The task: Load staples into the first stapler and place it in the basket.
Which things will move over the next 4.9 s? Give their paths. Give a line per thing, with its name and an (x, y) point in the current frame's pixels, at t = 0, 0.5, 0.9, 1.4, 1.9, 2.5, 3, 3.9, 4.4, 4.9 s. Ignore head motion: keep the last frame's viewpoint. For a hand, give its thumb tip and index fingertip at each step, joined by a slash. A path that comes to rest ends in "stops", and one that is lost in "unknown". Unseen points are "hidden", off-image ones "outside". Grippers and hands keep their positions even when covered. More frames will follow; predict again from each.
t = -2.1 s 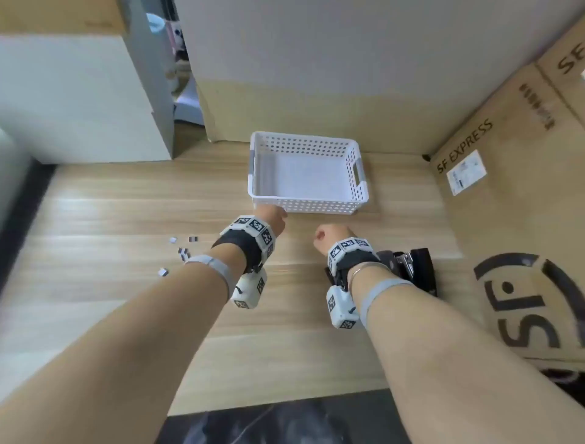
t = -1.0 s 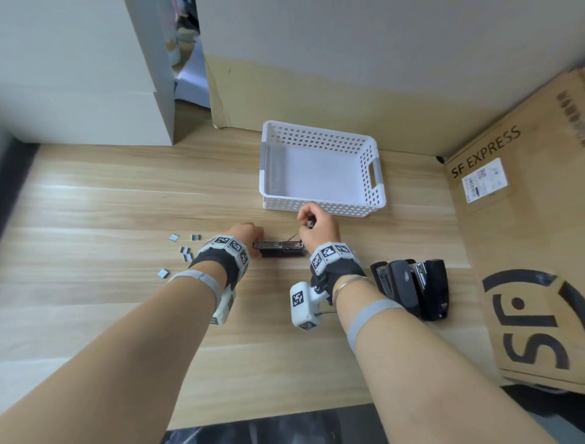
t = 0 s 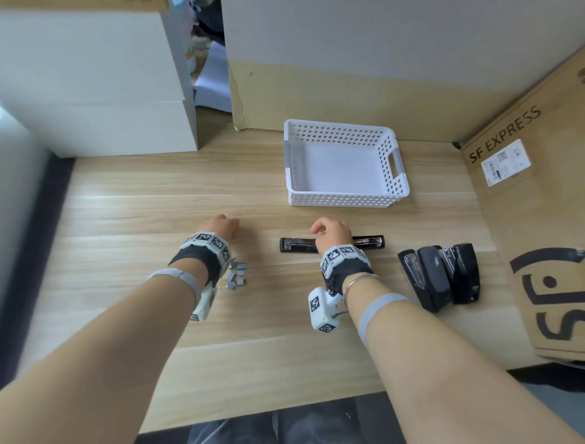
short silver staple strip: (257, 233) (285, 230) (303, 221) (303, 243) (303, 243) (313, 243) hidden hidden hidden hidden
short silver staple strip: hidden hidden hidden hidden hidden hidden hidden (294, 229) (300, 242) (297, 242)
left hand: (225, 235)/(231, 229) (284, 232)/(285, 224) (303, 226)/(302, 217) (296, 244)/(293, 239) (296, 244)/(292, 238) (297, 244)/(293, 238) (236, 257)/(245, 247) (294, 238)/(288, 230) (292, 245)/(291, 236) (292, 246)/(290, 237)
right hand: (330, 234)/(313, 233) (298, 234)/(292, 229) (303, 229)/(303, 222) (311, 245)/(309, 243) (308, 249)/(308, 241) (321, 241)/(321, 239) (308, 231)/(304, 237) (293, 238)/(297, 232) (305, 241)/(307, 241) (301, 239)/(303, 242)

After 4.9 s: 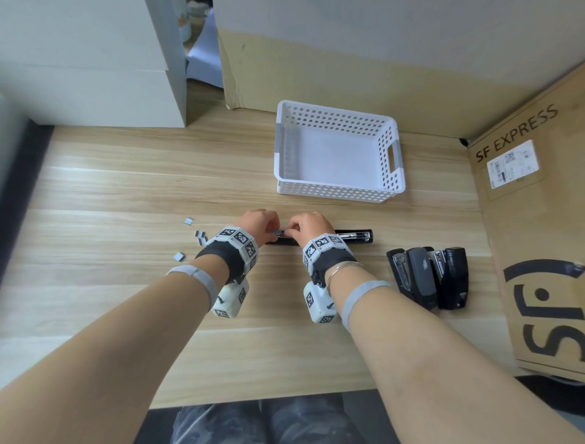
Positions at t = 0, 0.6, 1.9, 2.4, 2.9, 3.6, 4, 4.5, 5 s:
short silver staple strip: hidden hidden (281, 223) (283, 234) (286, 234) hidden hidden hidden hidden
left hand: (275, 237)/(274, 227) (202, 232)/(223, 224) (278, 227)/(276, 222) (274, 235)/(273, 227) (273, 236)/(272, 228) (212, 237)/(219, 233) (230, 231)/(237, 228) (277, 222)/(275, 212) (270, 226)/(271, 216)
right hand: (286, 230)/(288, 233) (295, 222)/(289, 223) (283, 225)/(281, 220) (287, 234)/(285, 230) (297, 232)/(291, 231) (298, 225)/(283, 226) (296, 221)/(285, 225) (278, 224)/(280, 220) (280, 229)/(280, 222)

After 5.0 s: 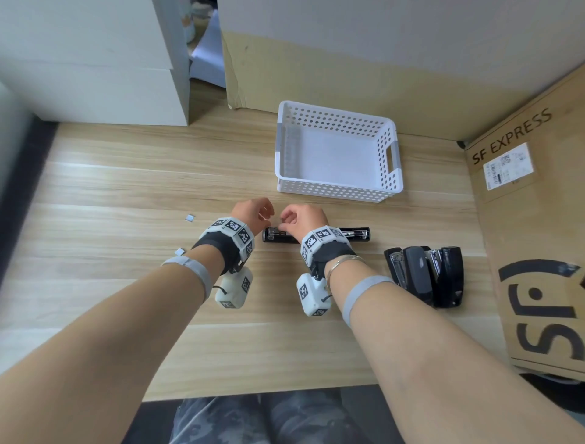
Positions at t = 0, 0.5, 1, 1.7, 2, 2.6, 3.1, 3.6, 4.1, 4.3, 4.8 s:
short silver staple strip: hidden hidden hidden hidden hidden (269, 221) (274, 228) (276, 233) hidden hidden hidden
left hand: (269, 223)/(271, 213) (264, 228)/(270, 224) (260, 225)/(269, 228) (228, 240)/(238, 235) (222, 242)/(232, 244) (267, 224)/(271, 213) (260, 227)/(269, 222) (266, 239)/(270, 229) (269, 244)/(270, 229) (266, 242)/(270, 227) (265, 238)/(270, 223)
right hand: (280, 226)/(280, 219) (282, 233)/(281, 229) (277, 235)/(281, 229) (285, 223)/(281, 226) (288, 224)/(282, 227) (270, 225)/(270, 220) (278, 234)/(276, 231) (275, 235)/(276, 230) (279, 233)/(278, 232) (310, 211)/(303, 217) (361, 237)/(347, 220)

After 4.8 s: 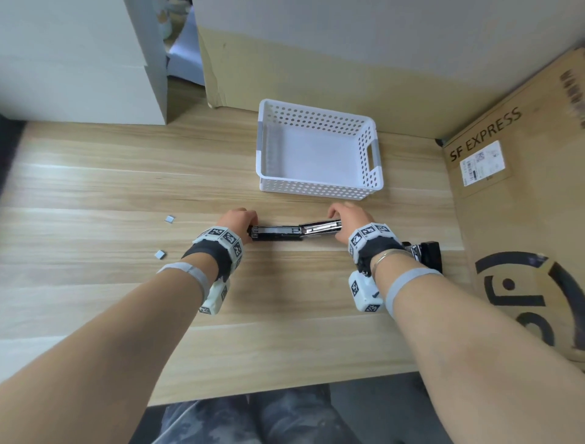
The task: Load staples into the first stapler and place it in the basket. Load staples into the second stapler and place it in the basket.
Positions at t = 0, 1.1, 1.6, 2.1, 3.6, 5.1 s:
slim black stapler: (300, 232) (269, 230) (283, 129) (279, 138) (278, 152) (278, 152)
dark grey stapler: (407, 249) (407, 249) (407, 249) (407, 249) (407, 249) (323, 245)
left hand: (248, 237)/(253, 223) (247, 233)/(256, 217) (248, 127)/(258, 109) (264, 140)/(264, 128) (282, 225)/(288, 223) (264, 250)/(266, 231)
right hand: (343, 234)/(329, 218) (288, 241)/(279, 226) (287, 156)/(293, 147) (274, 161)/(279, 163) (374, 240)/(375, 231) (381, 221)/(362, 216)

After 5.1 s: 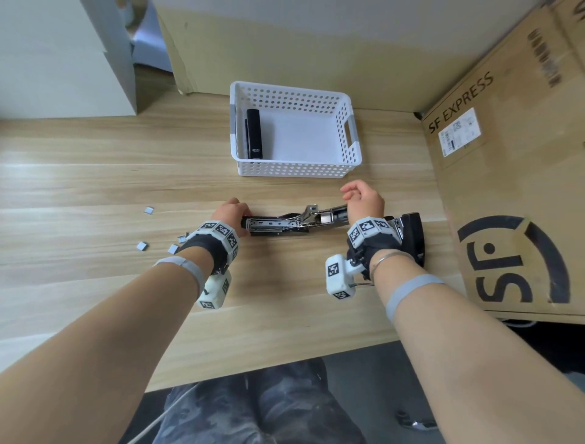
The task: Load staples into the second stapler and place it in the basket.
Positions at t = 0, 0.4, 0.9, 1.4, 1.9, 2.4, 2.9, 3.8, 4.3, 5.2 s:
short silver staple strip: hidden hidden hidden hidden hidden (242, 211) (259, 222) (263, 223) hidden hidden
left hand: (247, 233)/(248, 215) (244, 230)/(247, 209) (185, 237)/(194, 232) (203, 222)/(211, 218) (208, 221)/(212, 218) (245, 215)/(240, 206) (247, 228)/(251, 216) (234, 221)/(250, 215) (198, 227)/(220, 217) (218, 222)/(220, 216)
right hand: (359, 195)/(341, 192) (339, 181)/(323, 176) (271, 191)/(254, 197) (273, 209)/(256, 215) (268, 214)/(252, 221) (244, 212)/(243, 207) (267, 221)/(263, 218) (283, 219)/(275, 219) (287, 218)/(281, 220) (257, 216)/(251, 217)

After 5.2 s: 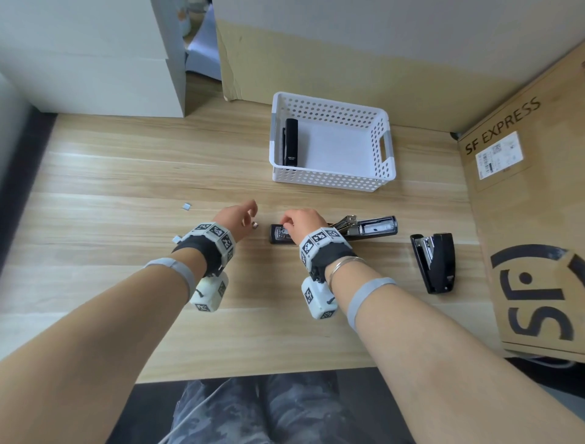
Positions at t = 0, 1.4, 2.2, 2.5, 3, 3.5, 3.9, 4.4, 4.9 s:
short silver staple strip: (255, 224) (287, 230) hidden hidden hidden hidden hidden hidden hidden
short silver staple strip: (186, 206) (186, 206) hidden hidden (277, 216) (286, 217) (289, 224) (285, 230) hidden
left hand: (250, 223)/(253, 218) (264, 227)/(278, 222) (202, 212)/(217, 195) (183, 210)/(193, 202) (274, 222)/(274, 215) (284, 227)/(282, 219) (279, 225)/(281, 219) (275, 235)/(280, 227) (252, 232)/(259, 220)
right hand: (288, 221)/(281, 222) (291, 224)/(293, 229) (294, 220)/(280, 215) (291, 223)/(277, 220) (281, 220)/(280, 212) (287, 224)/(288, 217) (292, 227)/(288, 222) (288, 229)/(288, 226) (312, 228)/(301, 223)

